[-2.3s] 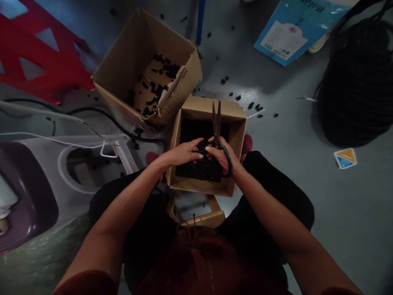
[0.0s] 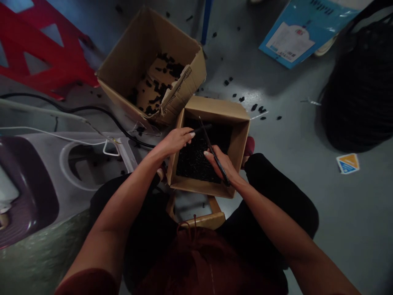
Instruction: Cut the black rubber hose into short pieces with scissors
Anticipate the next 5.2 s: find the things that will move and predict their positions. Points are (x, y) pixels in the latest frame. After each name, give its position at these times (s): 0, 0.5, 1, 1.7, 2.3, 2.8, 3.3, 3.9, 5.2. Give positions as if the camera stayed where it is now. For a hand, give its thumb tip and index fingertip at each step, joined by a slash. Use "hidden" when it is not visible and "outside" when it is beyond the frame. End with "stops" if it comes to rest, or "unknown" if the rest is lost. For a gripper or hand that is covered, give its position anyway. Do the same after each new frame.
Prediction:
large black scissors: (212, 150) (210, 152) (208, 153) (207, 158) (206, 159) (212, 149) (231, 134) (234, 134) (212, 149)
long black rubber hose: (196, 130) (194, 133) (191, 136) (186, 139) (189, 143) (195, 135) (208, 146) (200, 130) (193, 131)
left hand: (195, 135)/(193, 142) (192, 137)/(189, 143) (188, 138)/(189, 142) (184, 142)/(184, 142) (186, 146)/(187, 145) (190, 140)/(197, 137) (205, 151)/(208, 143) (197, 136)/(199, 133) (190, 136)/(194, 135)
right hand: (205, 153)/(207, 154) (204, 155)/(207, 159) (203, 156)/(207, 161) (201, 161)/(205, 164) (200, 161)/(205, 165) (204, 152)/(206, 154) (216, 143)/(220, 136) (220, 140)/(223, 135) (205, 158)/(208, 151)

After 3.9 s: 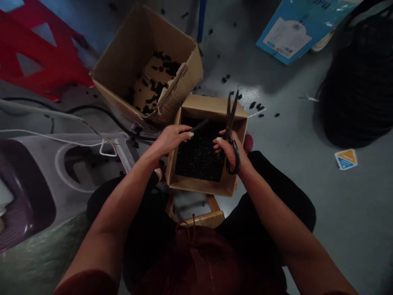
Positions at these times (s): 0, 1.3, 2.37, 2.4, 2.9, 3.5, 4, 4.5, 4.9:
large black scissors: (230, 133) (209, 148) (206, 151) (206, 151) (207, 153) (205, 155) (203, 157) (204, 159) (211, 154)
long black rubber hose: (196, 129) (189, 130) (189, 134) (189, 134) (192, 137) (190, 140) (187, 142) (189, 146) (189, 136)
left hand: (193, 135)/(195, 132) (186, 135)/(190, 134) (190, 138)/(187, 146) (190, 139)/(186, 146) (189, 142)/(187, 144) (189, 144)/(184, 145) (187, 147)/(182, 147) (188, 151)/(184, 150) (188, 140)/(186, 143)
right hand: (217, 139)/(220, 134) (202, 157)/(205, 150) (202, 157)/(206, 156) (202, 157)/(206, 156) (200, 158)/(202, 155) (200, 159)/(204, 161) (200, 162)/(203, 163) (199, 164)/(204, 164) (205, 156)/(209, 160)

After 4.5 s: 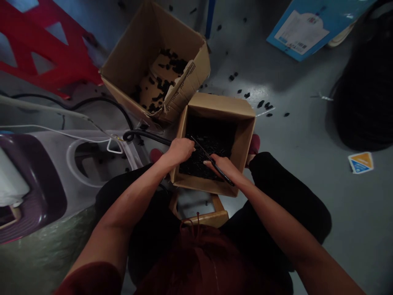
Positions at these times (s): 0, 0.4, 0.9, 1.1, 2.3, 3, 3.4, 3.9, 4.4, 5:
large black scissors: (210, 158) (217, 153) (226, 138) (228, 133) (242, 110) (218, 126) (218, 128) (214, 134) (213, 135) (212, 143)
long black rubber hose: (195, 144) (195, 135) (206, 141) (209, 142) (210, 114) (198, 96) (203, 106) (199, 112) (196, 111) (190, 122)
left hand: (194, 149)/(190, 149) (194, 138)/(192, 142) (204, 146)/(208, 137) (206, 148)/(208, 126) (203, 118)/(205, 117) (194, 102)/(197, 99) (199, 111)/(204, 109) (196, 118)/(198, 119) (193, 116)/(197, 117) (189, 126)/(190, 125)
right hand: (205, 163)/(209, 163) (211, 155)/(215, 159) (212, 145)/(218, 140) (211, 142)/(217, 136) (229, 117)/(226, 117) (209, 136)/(210, 125) (206, 136)/(210, 124) (205, 138)/(209, 140) (204, 139)/(209, 141) (205, 147)/(210, 150)

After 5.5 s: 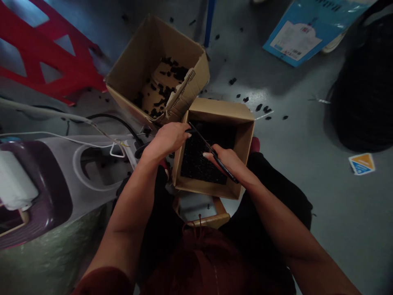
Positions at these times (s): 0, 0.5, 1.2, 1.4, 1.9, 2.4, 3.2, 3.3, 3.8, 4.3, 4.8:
large black scissors: (212, 150) (221, 139) (256, 115) (255, 118) (251, 120) (217, 138) (217, 140) (217, 141) (215, 142) (204, 151) (206, 155)
long black rubber hose: (191, 130) (195, 119) (212, 130) (215, 130) (216, 128) (192, 105) (203, 116) (204, 117) (199, 120) (190, 133) (189, 136)
left hand: (188, 134)/(191, 132) (191, 127)/(200, 114) (205, 137)/(207, 131) (211, 135)/(213, 130) (210, 132)/(209, 137) (186, 111)/(189, 112) (198, 121)/(202, 121) (199, 123)/(202, 124) (195, 125)/(194, 129) (188, 138)/(183, 137) (190, 141)/(186, 140)
right hand: (204, 155)/(211, 155) (212, 144)/(215, 143) (232, 131)/(240, 121) (234, 129)/(241, 121) (236, 124)/(237, 122) (208, 145)/(211, 139) (207, 146)/(210, 137) (207, 147)/(210, 137) (207, 145)/(210, 147) (199, 155)/(203, 160) (200, 159)/(204, 164)

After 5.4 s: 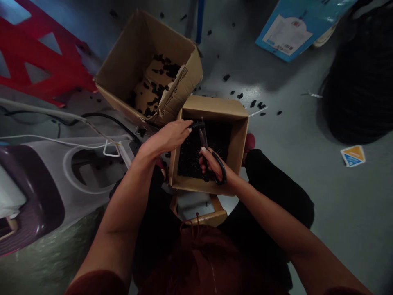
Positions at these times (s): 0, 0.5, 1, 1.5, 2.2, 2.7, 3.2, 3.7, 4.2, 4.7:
large black scissors: (206, 149) (207, 144) (207, 145) (208, 145) (208, 146) (206, 146) (204, 147) (204, 147) (223, 131) (239, 119)
long black rubber hose: (195, 125) (188, 114) (192, 122) (194, 125) (190, 125) (187, 127) (188, 130) (189, 134) (202, 142) (208, 136)
left hand: (190, 130)/(195, 127) (185, 121)/(187, 115) (189, 127)/(193, 122) (191, 131)/(196, 125) (189, 130)/(191, 125) (185, 130)/(189, 126) (185, 133)/(191, 132) (185, 136)/(190, 135) (198, 145)/(206, 127) (202, 140)/(204, 140)
right hand: (201, 149)/(201, 156) (201, 150)/(201, 149) (199, 151)/(201, 147) (199, 149)/(202, 147) (200, 149)/(204, 152) (200, 151)/(204, 154) (198, 153)/(201, 155) (198, 153)/(202, 156) (207, 140)/(213, 135) (221, 135)/(226, 123)

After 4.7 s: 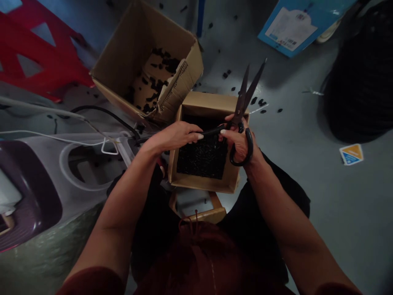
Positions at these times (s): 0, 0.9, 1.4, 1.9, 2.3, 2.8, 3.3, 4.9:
large black scissors: (240, 116) (209, 137) (208, 140) (208, 141) (208, 141) (207, 142) (203, 145) (206, 160)
long black rubber hose: (208, 133) (190, 114) (188, 119) (186, 120) (187, 122) (188, 125) (185, 130) (184, 144)
left hand: (201, 136)/(204, 137) (183, 118)/(188, 120) (181, 124)/(185, 127) (179, 123)/(182, 128) (182, 127)/(183, 132) (182, 131)/(184, 137) (180, 133)/(180, 137) (180, 147)/(182, 147)
right hand: (222, 131)/(227, 120) (201, 147)/(204, 139) (200, 148)/(203, 143) (201, 146)/(205, 148) (200, 148)/(203, 144) (200, 148)/(202, 145) (198, 152)/(202, 153) (201, 166)/(206, 169)

